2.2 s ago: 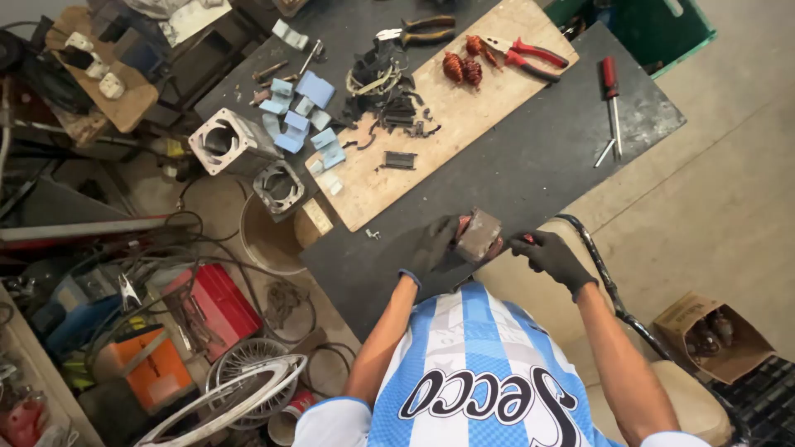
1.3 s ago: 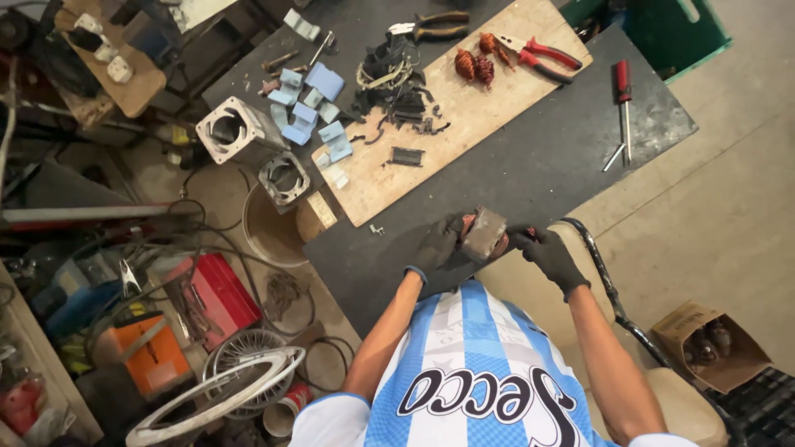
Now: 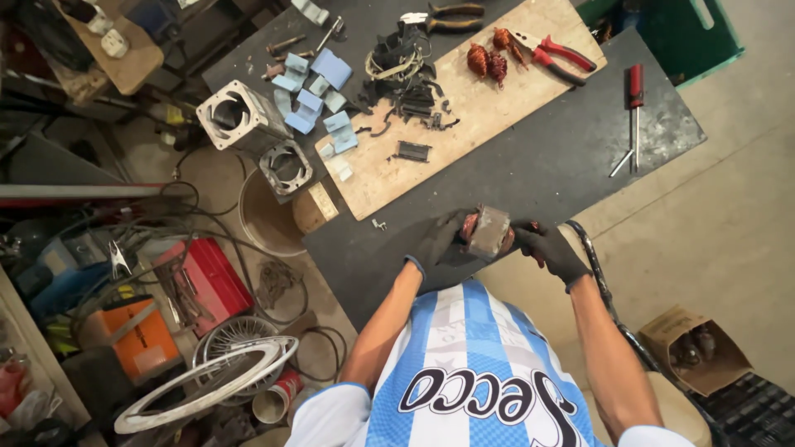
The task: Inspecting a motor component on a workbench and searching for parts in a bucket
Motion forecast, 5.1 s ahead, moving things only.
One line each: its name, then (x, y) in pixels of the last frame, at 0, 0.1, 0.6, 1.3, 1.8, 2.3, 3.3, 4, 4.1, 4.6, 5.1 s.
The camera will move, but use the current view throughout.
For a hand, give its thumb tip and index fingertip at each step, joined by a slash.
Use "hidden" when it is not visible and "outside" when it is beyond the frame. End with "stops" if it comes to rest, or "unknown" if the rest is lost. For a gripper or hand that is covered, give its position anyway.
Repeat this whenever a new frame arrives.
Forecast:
wound bundle of copper wire: (534, 228) (543, 228) (541, 222) (528, 241) (536, 244) (529, 215) (520, 218) (527, 198) (513, 202) stops
left hand: (476, 205)/(471, 206) (479, 205)/(473, 206) (482, 205)/(470, 204) (489, 199)/(498, 212) (475, 214)/(487, 212) (469, 213)/(479, 222) (474, 215)/(476, 207) (481, 217)/(466, 211) (479, 218)/(460, 211) (476, 218)/(483, 216) (474, 206)/(483, 210)
right hand: (508, 231)/(513, 241) (515, 230)/(525, 244) (516, 222)/(520, 234) (504, 232)/(503, 229) (528, 202)/(527, 227) (510, 218)/(516, 210) (511, 220)/(513, 218) (513, 210)/(512, 202) (504, 212)/(501, 205) (505, 218)/(501, 217) (501, 215)/(499, 207)

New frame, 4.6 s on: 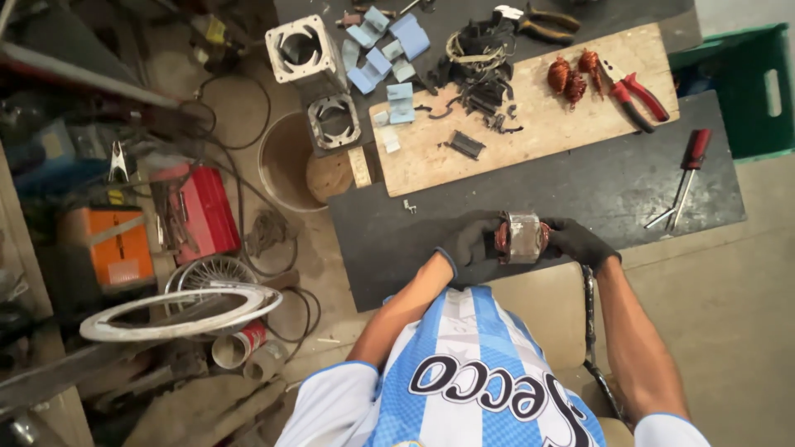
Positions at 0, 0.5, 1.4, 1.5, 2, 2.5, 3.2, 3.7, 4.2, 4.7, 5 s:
wound bundle of copper wire: (550, 230) (551, 224) (546, 219) (545, 218) (558, 249) (551, 253) (547, 253) (554, 246) (588, 263) (700, 323) (779, 365)
left hand: (509, 225)/(514, 226) (505, 214)/(512, 221) (494, 247)/(495, 210) (501, 251)/(496, 215) (505, 225)/(499, 232) (509, 209)/(503, 214) (489, 203)/(487, 200) (476, 217)/(472, 209) (494, 230)/(486, 221) (497, 235)/(496, 234) (498, 216)/(503, 214)
right hand: (535, 234)/(529, 232) (531, 230)/(530, 222) (537, 238)/(531, 232) (536, 237)/(532, 228) (542, 228)/(538, 239) (532, 224)/(537, 230) (530, 235)/(533, 233) (539, 241)/(542, 236) (573, 259)/(576, 256) (707, 328)/(706, 335) (761, 350)/(757, 353)

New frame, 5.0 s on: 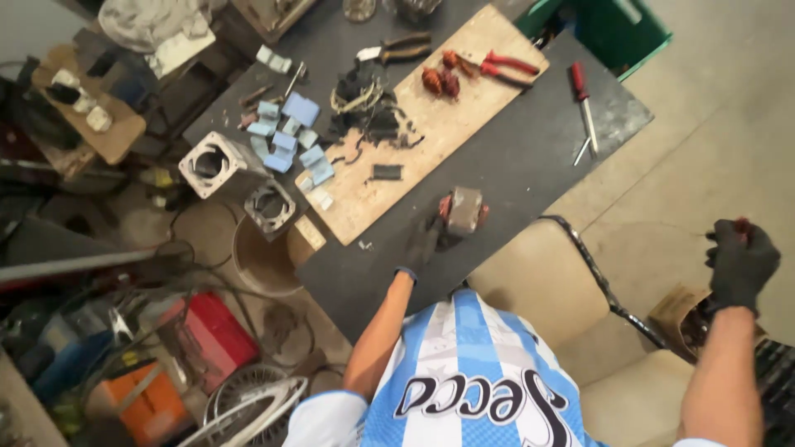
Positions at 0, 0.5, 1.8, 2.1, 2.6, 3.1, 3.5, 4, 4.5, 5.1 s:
wound bundle of copper wire: (742, 228) (527, 218) (521, 208) (508, 210) (495, 205) (495, 215) (489, 222) (495, 225) (490, 244) (507, 220)
left hand: (439, 217)/(446, 213) (418, 219)/(409, 221) (497, 275)/(494, 267) (438, 223)/(427, 226) (441, 207)/(451, 194) (448, 200)/(452, 194) (444, 202)/(442, 202) (423, 220)/(423, 214) (438, 216)/(436, 209) (446, 213)/(442, 205)
right hand: (720, 223)/(719, 227) (508, 222)/(515, 211) (500, 213)/(508, 209) (489, 218)/(495, 211) (472, 210)/(479, 202) (471, 211)/(469, 209) (470, 224)/(470, 223) (474, 227)/(477, 225) (470, 236)/(469, 230) (490, 223)/(495, 219)

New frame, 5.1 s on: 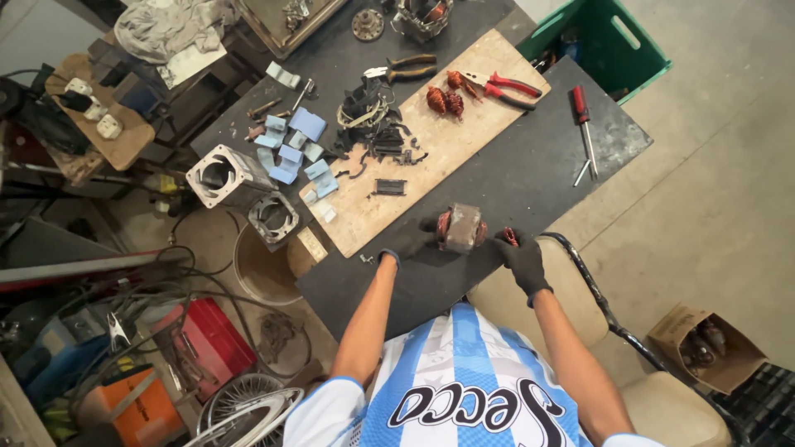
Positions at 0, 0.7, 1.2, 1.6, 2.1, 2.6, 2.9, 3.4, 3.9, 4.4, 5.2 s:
wound bundle of copper wire: (509, 238) (488, 248) (495, 237) (499, 228) (494, 243) (500, 238) (505, 247) (501, 241) (511, 232) (500, 236) (495, 241)
left hand: (449, 230)/(445, 221) (452, 228)/(449, 223) (447, 228)/(448, 227) (447, 222)/(447, 219) (445, 212)/(437, 211) (440, 224)/(441, 218) (445, 239)/(445, 225) (446, 238)/(449, 218) (446, 212)/(446, 212) (440, 216)/(442, 220) (443, 220)/(439, 217)
right hand: (492, 240)/(497, 237) (473, 248)/(477, 243) (489, 241)/(489, 245) (479, 224)/(487, 219) (478, 236)/(478, 229) (476, 229)/(476, 225) (484, 250)/(489, 243) (483, 243)/(492, 240) (493, 234)/(499, 231) (483, 235)/(490, 235) (477, 244)/(479, 241)

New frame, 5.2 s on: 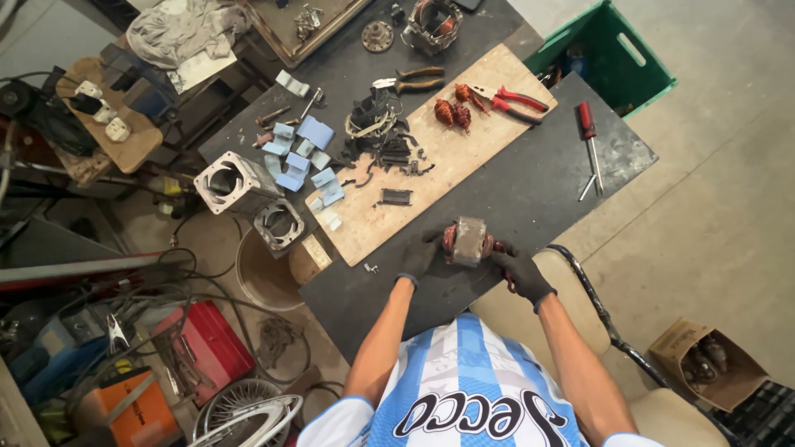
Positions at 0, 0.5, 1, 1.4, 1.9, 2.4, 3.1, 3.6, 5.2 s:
steel motor stator with copper windings: (468, 241) (471, 240) (473, 241) (470, 241) (471, 240) (469, 240) (472, 240) (471, 238) (507, 213)
wound bundle of copper wire: (503, 253) (509, 257) (508, 248) (504, 256) (504, 254) (507, 257) (524, 259) (514, 232) (700, 397)
left hand: (451, 231)/(446, 227) (470, 233)/(448, 223) (451, 226)/(451, 225) (461, 227)/(457, 222) (443, 233)/(442, 230) (465, 232)/(460, 227) (449, 232)/(444, 230) (455, 225)/(453, 230) (518, 231)/(507, 188)
right hand: (485, 256)/(487, 252) (491, 253)/(497, 252) (494, 245)/(499, 243) (483, 259)/(486, 250) (484, 254)/(482, 249) (492, 254)/(495, 246) (509, 239)/(513, 242) (497, 238)/(498, 229) (692, 396)/(684, 390)

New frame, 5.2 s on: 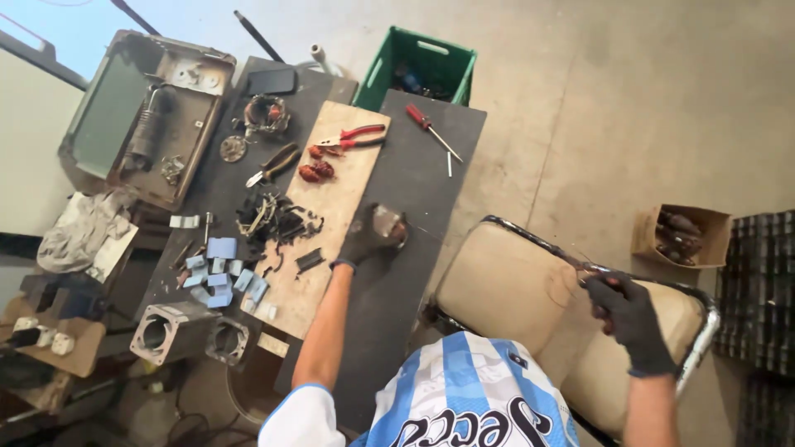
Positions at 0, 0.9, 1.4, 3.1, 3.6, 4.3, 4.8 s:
wound bundle of copper wire: (596, 279) hidden hidden hidden outside outside outside
left hand: (402, 234)/(378, 206) (439, 252)/(419, 238) (427, 258)/(428, 237) unknown

